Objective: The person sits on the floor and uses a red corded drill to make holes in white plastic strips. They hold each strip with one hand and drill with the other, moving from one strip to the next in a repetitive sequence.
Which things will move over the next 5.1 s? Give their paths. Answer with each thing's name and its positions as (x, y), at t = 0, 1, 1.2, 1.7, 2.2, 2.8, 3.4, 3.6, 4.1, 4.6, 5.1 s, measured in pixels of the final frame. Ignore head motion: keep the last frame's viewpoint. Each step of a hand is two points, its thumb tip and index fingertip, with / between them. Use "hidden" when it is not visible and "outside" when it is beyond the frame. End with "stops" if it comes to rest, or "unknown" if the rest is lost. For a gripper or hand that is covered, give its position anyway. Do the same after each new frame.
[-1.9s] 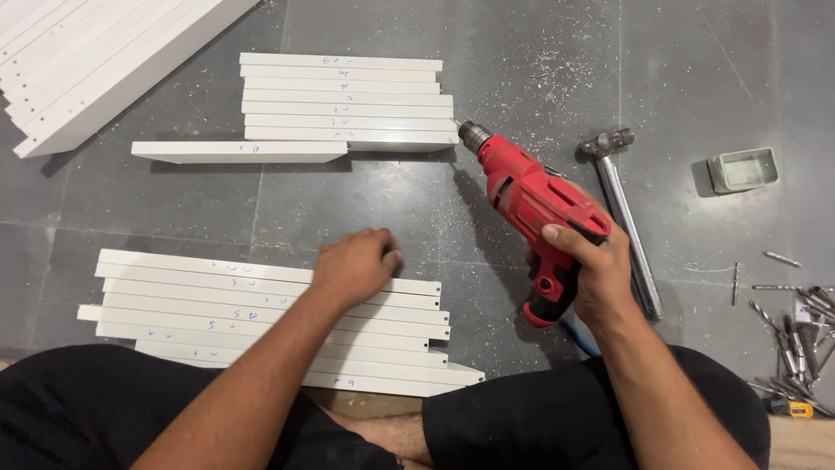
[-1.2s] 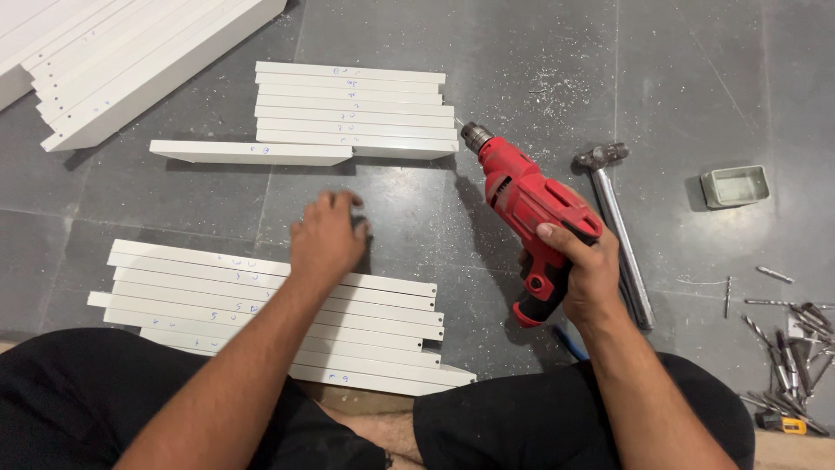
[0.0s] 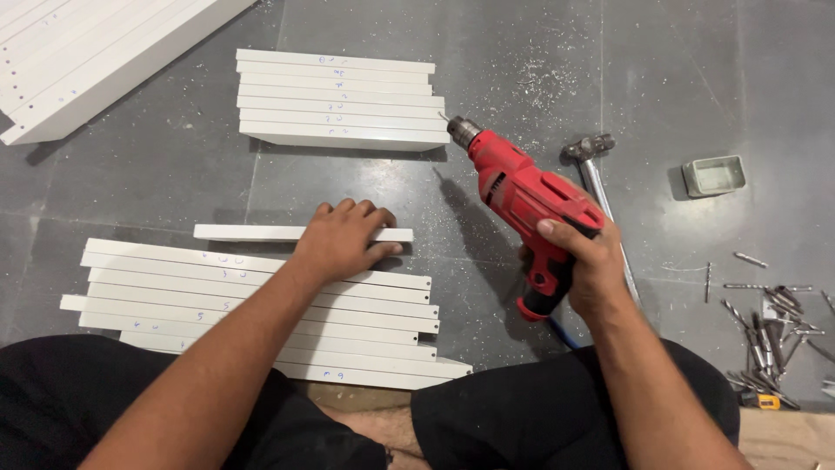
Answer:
red corded drill: (530, 202) (490, 245) (489, 245) (447, 219) (433, 218) (448, 239) (483, 252) (467, 240) (458, 220) (415, 191) (420, 207)
left hand: (399, 249)/(385, 227) (403, 248)/(398, 227) (404, 249)/(398, 228) (407, 249)/(399, 228) (407, 248)/(400, 225) (408, 250)/(402, 229) stops
right hand: (548, 228)/(545, 186) (473, 273)/(487, 211) (473, 273)/(488, 212) (413, 232)/(439, 192) (412, 228)/(434, 188) (425, 270)/(450, 209) (467, 269)/(496, 230) (451, 265)/(477, 210) (443, 241)/(465, 206) (387, 205)/(422, 188) (392, 218)/(419, 184)

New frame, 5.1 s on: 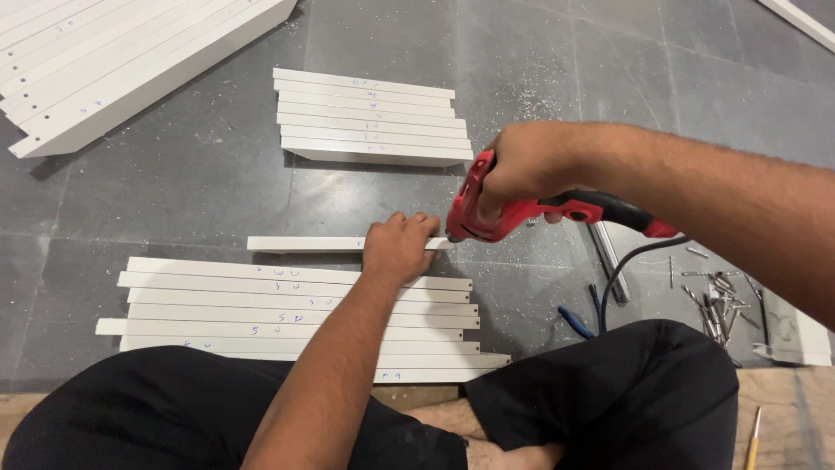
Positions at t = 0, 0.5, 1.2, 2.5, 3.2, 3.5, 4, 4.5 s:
red corded drill: (509, 211) (509, 212) (515, 224) (547, 228) (525, 220) (524, 220) (525, 224) (501, 217)
right hand: (495, 220)/(494, 193) (492, 222)/(495, 197) (500, 230)/(501, 209) (547, 244)/(545, 200) (523, 243)/(510, 200) (518, 242)/(508, 193) (523, 244)/(518, 200) (512, 239)/(506, 201)

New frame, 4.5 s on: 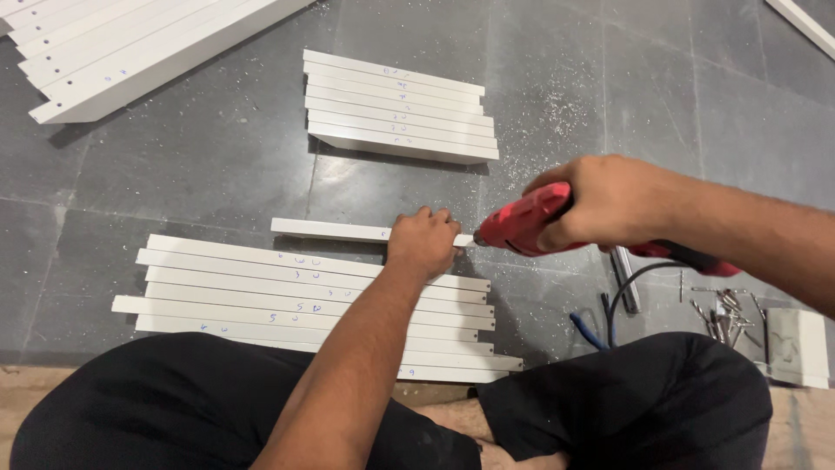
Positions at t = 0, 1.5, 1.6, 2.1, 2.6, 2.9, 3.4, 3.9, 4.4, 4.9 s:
red corded drill: (535, 222) (559, 258) (560, 260) (557, 257) (544, 254) (652, 215) (642, 208) (639, 209) (650, 209) (540, 248)
short white plastic strip: (373, 234) (354, 241) (358, 242) (359, 241) (359, 239) (364, 239) (367, 240) (367, 240) (358, 238) (353, 238)
left hand: (460, 254)/(451, 237) (448, 257)/(438, 231) (450, 259)/(438, 227) (451, 255)/(441, 222) (450, 253)/(437, 233) (456, 250)/(451, 216) (454, 247)/(455, 214) (455, 246)/(454, 210) (446, 249)/(441, 224) (443, 248)/(436, 225)
right hand: (547, 247)/(539, 206) (577, 257)/(555, 253) (585, 260)/(560, 252) (577, 255)/(556, 249) (557, 242)/(540, 238) (539, 236)/(526, 232) (538, 238)/(514, 229) (534, 239)/(515, 228) (539, 238)/(522, 233) (543, 238)/(528, 233)

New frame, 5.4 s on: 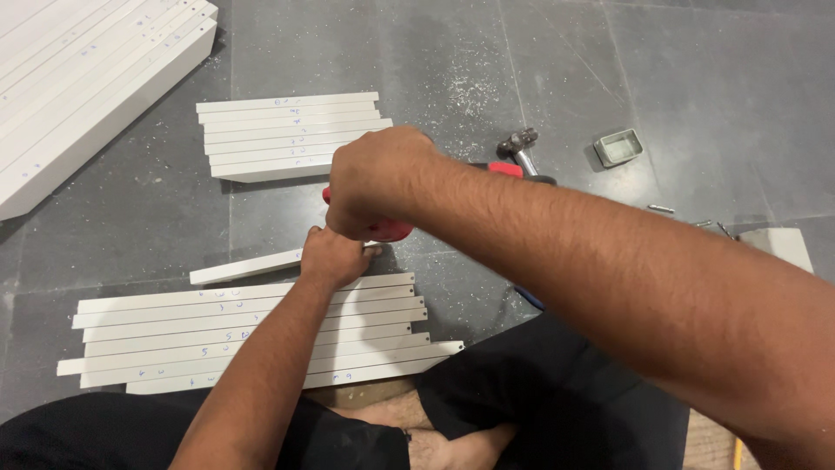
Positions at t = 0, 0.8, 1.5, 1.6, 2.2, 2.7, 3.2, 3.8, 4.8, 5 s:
red corded drill: (391, 231) (390, 233) (484, 167) (494, 181) (476, 170) (464, 172) (461, 171) (483, 160) (480, 170) (472, 177)
short white plastic strip: (287, 260) (281, 262) (285, 251) (290, 251) (310, 259) (315, 251) (323, 250) stops
left hand: (377, 253)/(363, 231) (377, 257)/(360, 236) (373, 253)/(360, 232) (370, 251)/(358, 235) (372, 268)/(359, 266) (400, 262)/(389, 261) (391, 234)/(386, 245) (345, 199)/(331, 176) (314, 153)/(310, 142) (317, 169)/(312, 150)
right hand: (396, 226)/(392, 221) (404, 229)/(406, 226) (500, 199)/(494, 163) (508, 209)/(500, 179) (483, 198)/(470, 178) (479, 201)/(466, 184) (476, 199)/(464, 182) (496, 181)/(477, 173) (484, 183)/(469, 187) (485, 188)/(496, 190)

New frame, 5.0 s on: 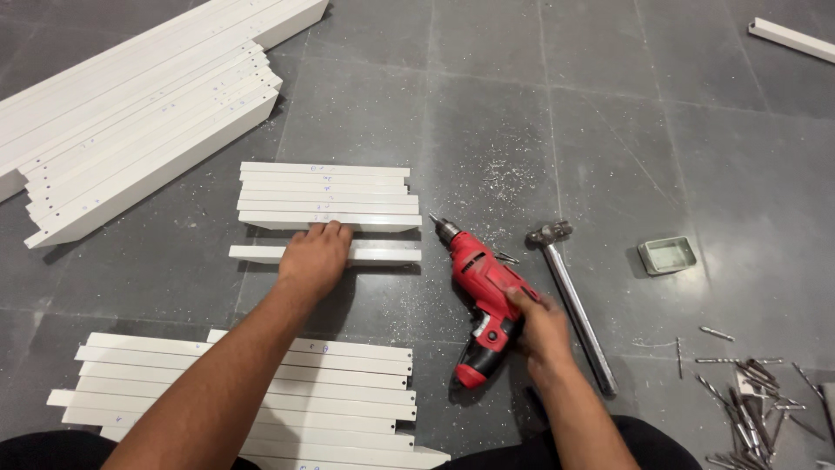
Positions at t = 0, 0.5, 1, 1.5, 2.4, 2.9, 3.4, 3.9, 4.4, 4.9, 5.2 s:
red corded drill: (488, 287) (502, 318) (502, 318) (502, 318) (502, 318) (502, 318) (502, 318) (502, 318) (489, 305) (564, 304) (423, 331)
short white plastic strip: (325, 255) (305, 316) (315, 340) (315, 340) (315, 340) (315, 340) (315, 340) (318, 322) (311, 323) (316, 320) (296, 321)
left hand: (341, 254)/(340, 235) (325, 316)/(324, 300) (224, 310)/(291, 282) (229, 313)/(318, 261) (339, 300)/(355, 281) (338, 302)/(353, 284) (348, 306)/(344, 289) (365, 320)/(350, 293) (368, 300)/(364, 306) (393, 330)/(388, 304) (392, 334)/(388, 312)
right hand: (513, 292)/(530, 291) (617, 273)/(558, 251) (716, 315)/(586, 247) (722, 325)/(595, 253) (455, 325)/(482, 290) (470, 315)/(506, 270) (476, 313)/(504, 279) (539, 301)/(536, 305) (511, 293)/(495, 294) (664, 305)/(602, 253) (534, 330)/(537, 267)

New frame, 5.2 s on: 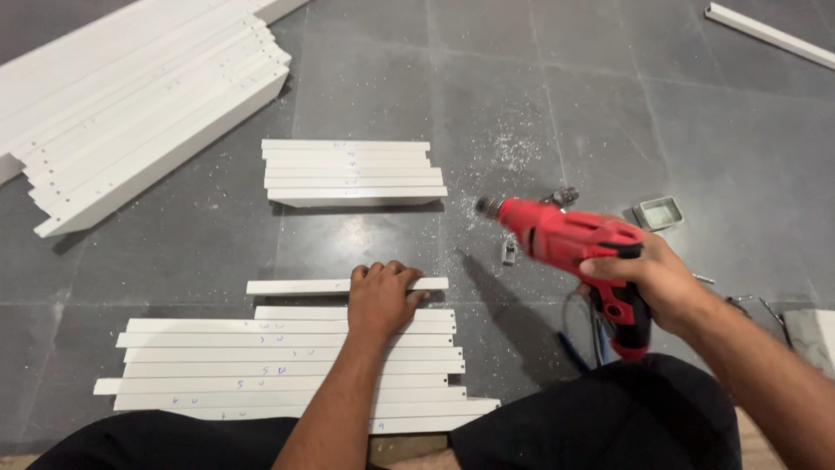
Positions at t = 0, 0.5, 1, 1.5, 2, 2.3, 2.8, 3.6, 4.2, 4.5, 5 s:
red corded drill: (570, 244) (499, 280) (494, 285) (471, 283) (434, 310) (468, 321) (462, 313) (480, 300) (458, 290) (420, 292) (421, 309)
right hand: (585, 269)/(572, 223) (550, 308)/(534, 251) (546, 312)/(535, 252) (527, 302)/(519, 254) (464, 282)/(481, 272) (469, 285)/(484, 262) (482, 305)/(489, 262) (531, 320)/(530, 270) (507, 307)/(516, 269) (472, 285)/(488, 257) (474, 291)/(487, 262)

